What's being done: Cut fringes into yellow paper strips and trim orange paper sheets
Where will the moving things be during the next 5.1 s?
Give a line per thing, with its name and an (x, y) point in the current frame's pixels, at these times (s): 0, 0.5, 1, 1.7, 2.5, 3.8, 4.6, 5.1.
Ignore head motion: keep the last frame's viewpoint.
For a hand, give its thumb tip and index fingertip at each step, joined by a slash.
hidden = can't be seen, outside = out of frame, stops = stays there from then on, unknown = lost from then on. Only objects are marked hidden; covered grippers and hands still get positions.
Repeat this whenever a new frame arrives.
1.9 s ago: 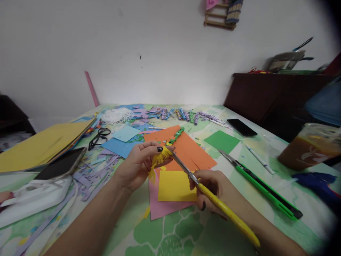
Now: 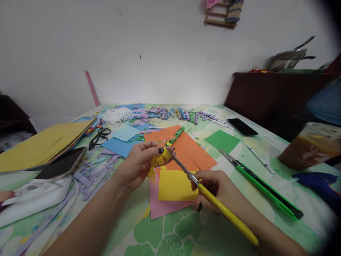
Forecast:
scissors with yellow and red handles: (205, 191) (205, 192) (206, 192) (206, 191) (205, 191) (206, 191) (205, 190) (219, 177)
right hand: (186, 209)/(195, 198) (186, 208)/(195, 198) (189, 208)/(196, 197) (190, 207)/(194, 196) (188, 207)/(192, 196) (188, 207)/(195, 198) (189, 206)/(192, 195) (202, 175)/(205, 173)

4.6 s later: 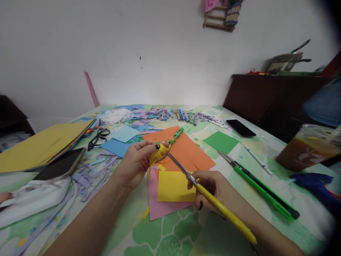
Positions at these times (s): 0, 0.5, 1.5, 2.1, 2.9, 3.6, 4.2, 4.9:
scissors with yellow and red handles: (204, 191) (217, 178) (227, 178) stops
fringed yellow paper strip: (157, 155) (158, 155) (176, 176) (179, 177) (180, 164) (181, 162) (188, 166) (171, 164)
left hand: (162, 145)/(158, 147) (164, 146)/(158, 147) (187, 163)/(181, 165) (188, 165)/(182, 165) (173, 165)/(169, 159) (170, 155)/(165, 153) (187, 176)/(184, 153) (185, 169)/(181, 155)
right hand: (188, 206)/(191, 196) (200, 175)/(204, 174) (214, 166)/(208, 162) (186, 164)/(184, 163) (196, 155)/(196, 150) (199, 152)/(199, 147) (194, 158)/(193, 154) (194, 153)/(190, 152)

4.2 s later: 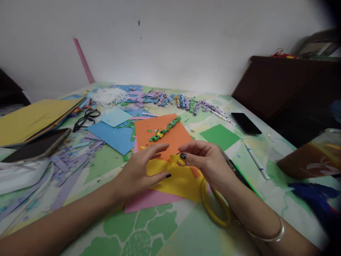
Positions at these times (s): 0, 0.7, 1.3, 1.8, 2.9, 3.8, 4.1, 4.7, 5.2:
fringed yellow paper strip: (178, 160) (160, 155) (162, 156) (166, 154) (201, 132) (190, 138) stops
left hand: (170, 174)/(172, 147) (168, 166)/(169, 149) (165, 158)/(167, 154) (161, 153)/(163, 152) (157, 156)/(158, 150) (127, 134)/(125, 127) unknown
right hand: (180, 156)/(181, 151) (182, 149)/(179, 147) (179, 155)/(178, 156) (183, 152)/(182, 153) (211, 128)/(211, 131) (219, 140)/(221, 136) (217, 144)/(219, 139) (213, 144)/(214, 140) (215, 139)/(217, 134)

